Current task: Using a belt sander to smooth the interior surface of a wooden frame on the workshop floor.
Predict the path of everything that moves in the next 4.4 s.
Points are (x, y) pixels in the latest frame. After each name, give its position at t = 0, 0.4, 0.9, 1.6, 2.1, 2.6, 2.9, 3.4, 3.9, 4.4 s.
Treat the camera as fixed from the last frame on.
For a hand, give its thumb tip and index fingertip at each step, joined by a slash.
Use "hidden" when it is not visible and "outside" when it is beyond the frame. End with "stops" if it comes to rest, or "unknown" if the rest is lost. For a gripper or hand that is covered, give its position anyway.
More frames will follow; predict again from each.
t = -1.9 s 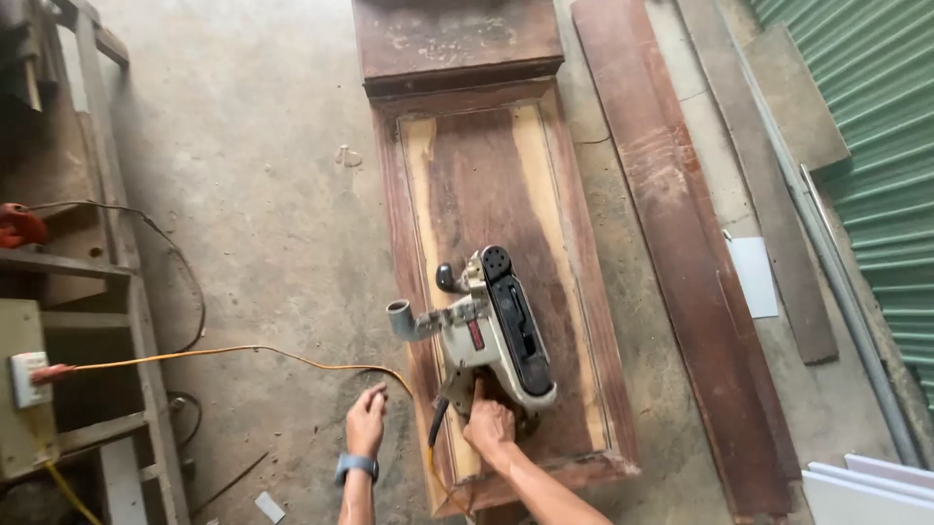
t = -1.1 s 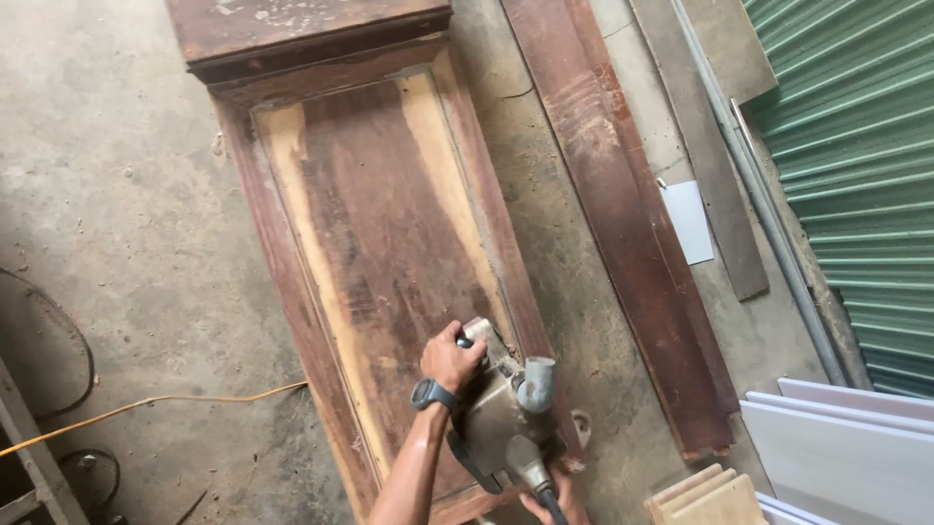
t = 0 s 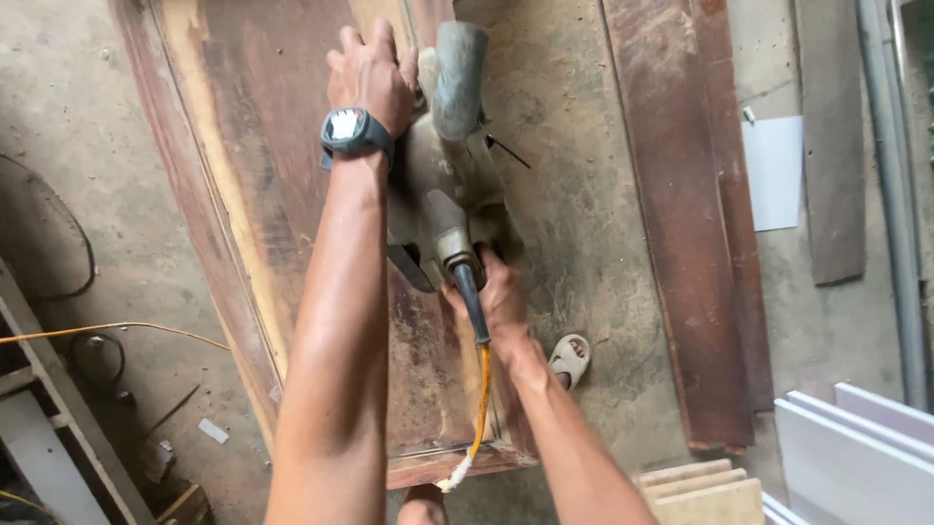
grey corded belt sander: (445, 175) (467, 325) (461, 415) (450, 363) (433, 220) (411, 102) (433, 159) (414, 223) (392, 87) outside
left hand: (413, 52)/(386, 53) (428, 229)/(427, 234) (381, 352)/(385, 352) (374, 324)/(356, 316) (351, 194)/(331, 202) (326, 70)/(304, 91) (334, 127)/(336, 149) (314, 240)/(328, 250) (267, 90)/(290, 102) outside
right hand: (441, 292)/(459, 266) (477, 414)/(490, 397) (511, 499)/(532, 479) (531, 419)/(540, 394) (534, 262)/(531, 237) (524, 141)/(514, 117) (535, 198)/(528, 171) (519, 242)/(517, 222) (501, 105)/(497, 82) outside

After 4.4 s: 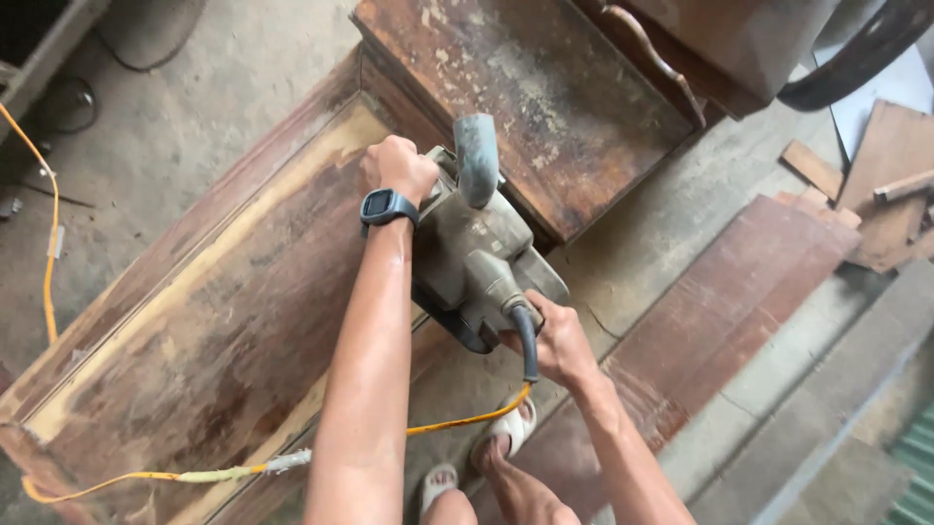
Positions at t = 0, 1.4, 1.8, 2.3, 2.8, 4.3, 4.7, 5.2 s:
grey corded belt sander: (474, 248) (463, 243) (434, 299) (346, 355) (327, 354) (462, 281) (399, 331) (326, 384)
left hand: (416, 165)/(420, 174) (418, 148)/(410, 145) (393, 202)/(388, 195) (311, 271)/(307, 262) (282, 258)/(277, 256) (408, 191)/(392, 167) (358, 248)/(338, 228) (270, 292)/(261, 281)
right hand: (497, 338)/(516, 322) (502, 341)/(512, 342) (467, 392)/(478, 395) (391, 439)/(399, 412) (377, 444)/(388, 421) (497, 372)/(512, 370) (440, 413)/(452, 401) (365, 476)/(377, 446)

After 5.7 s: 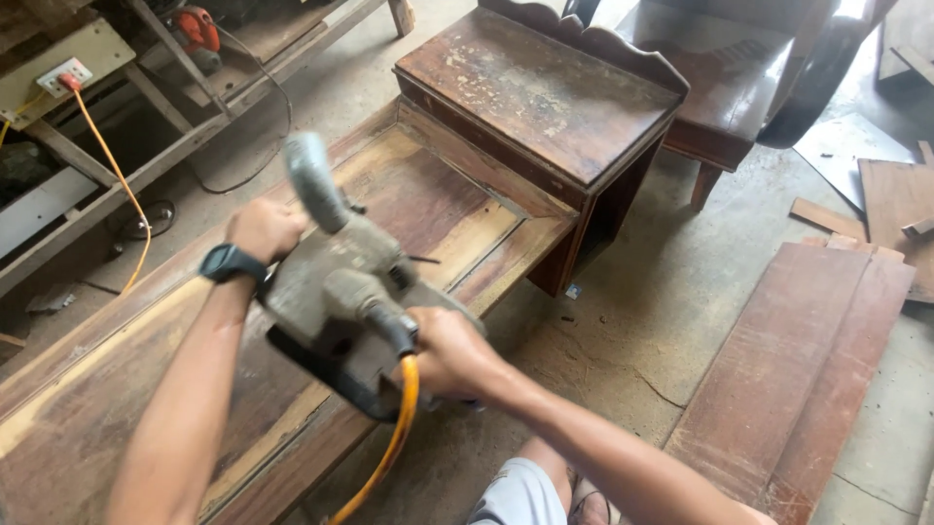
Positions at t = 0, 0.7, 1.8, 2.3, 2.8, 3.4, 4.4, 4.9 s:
grey corded belt sander: (350, 299) (475, 199) (432, 246) (355, 328) (253, 404) (346, 342) (471, 220) (415, 305)
left hand: (308, 228)/(300, 225) (423, 143)/(408, 139) (376, 174)/(375, 180) (322, 243)/(311, 250) (220, 305)/(214, 310) (309, 252)/(298, 266) (425, 155)/(425, 164) (375, 222)/(372, 235)
right hand: (393, 368)/(405, 351) (534, 258)/(546, 247) (475, 313)/(488, 302) (390, 425)/(409, 397) (283, 515)/(316, 478) (392, 439)/(415, 411) (508, 302)/(527, 290) (446, 421)/(466, 397)

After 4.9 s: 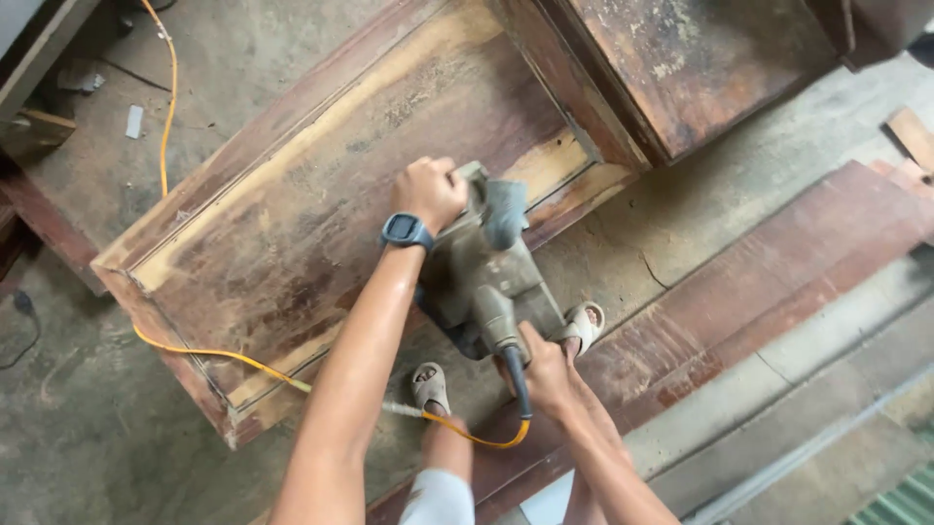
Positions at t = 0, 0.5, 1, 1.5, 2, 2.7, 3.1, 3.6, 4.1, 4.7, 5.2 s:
grey corded belt sander: (485, 270) (382, 329) (359, 337) (424, 268) (461, 251) (362, 314) (309, 346) (283, 381) (379, 355) (475, 294) (441, 326)
left hand: (455, 179)/(449, 185) (345, 240)/(346, 250) (313, 257)/(316, 265) (387, 184)/(385, 189) (431, 159)/(429, 163) (323, 226)/(324, 230) (267, 268)/(270, 274) (238, 302)/(247, 312) (348, 268)/(348, 274) (461, 206)/(456, 206) (424, 237)/(421, 239)
right hand: (498, 362)/(514, 348) (389, 414)/(406, 403) (383, 425)/(393, 415) (445, 371)/(460, 343) (468, 347)/(483, 333) (379, 396)/(393, 384) (321, 438)/(344, 419) (297, 458)/(314, 457) (385, 434)/(399, 437) (466, 392)/(484, 386) (430, 423)/(446, 414)

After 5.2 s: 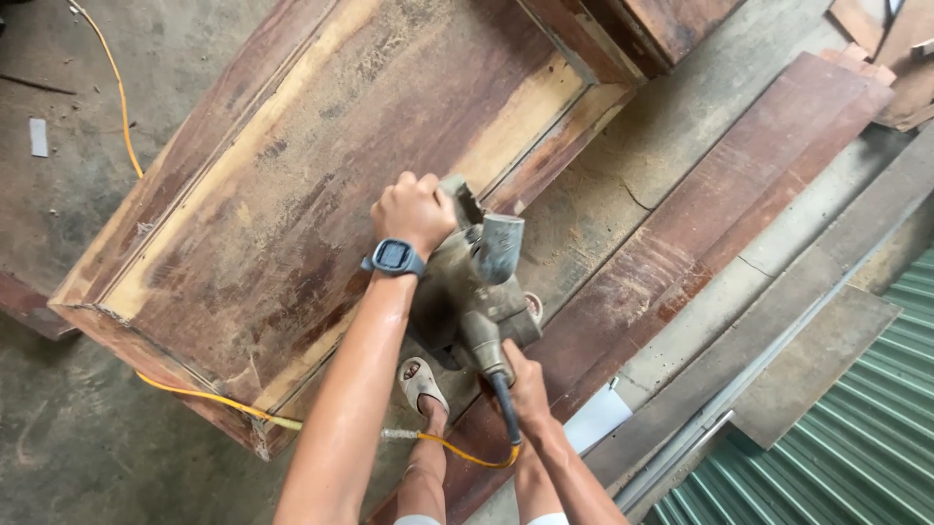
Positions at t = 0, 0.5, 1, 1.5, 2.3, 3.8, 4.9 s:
grey corded belt sander: (474, 284) (402, 351) (345, 377) (373, 319) (469, 184) (444, 250) (289, 384)
left hand: (439, 195)/(433, 198) (358, 262)/(356, 265) (280, 303)/(283, 300) (296, 244)/(304, 244) (408, 87)/(407, 94) (389, 154)/(386, 158) (217, 316)/(220, 324)
right hand: (482, 384)/(496, 370) (412, 433)/(437, 425) (368, 465)/(390, 445) (410, 397)/(424, 385) (502, 293)/(515, 259) (467, 340)/(482, 319) (330, 463)/(349, 437)

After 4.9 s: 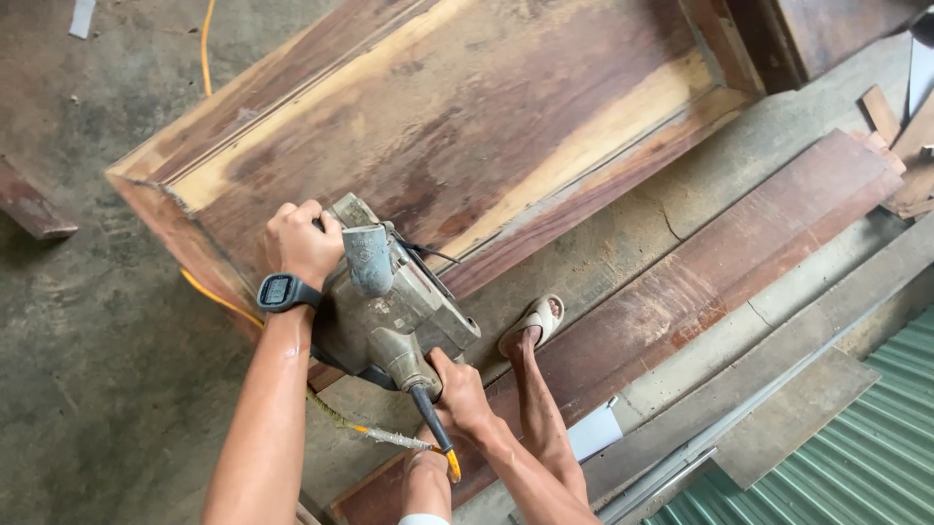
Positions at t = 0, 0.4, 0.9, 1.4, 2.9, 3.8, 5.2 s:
grey corded belt sander: (382, 303) (355, 341) (309, 342) (333, 323) (246, 267) (327, 285) (377, 240)
left hand: (324, 214)/(323, 224) (285, 259)/(285, 268) (230, 272)/(228, 279) (279, 364)/(267, 359) (158, 216)/(141, 220) (259, 216)/(242, 212) (217, 274)/(220, 252)
right hand: (409, 395)/(430, 373) (400, 413)/(416, 407) (367, 418)/(374, 393) (380, 411)/(402, 395) (321, 344)/(326, 281) (387, 385)/(387, 368) (393, 355)/(405, 333)

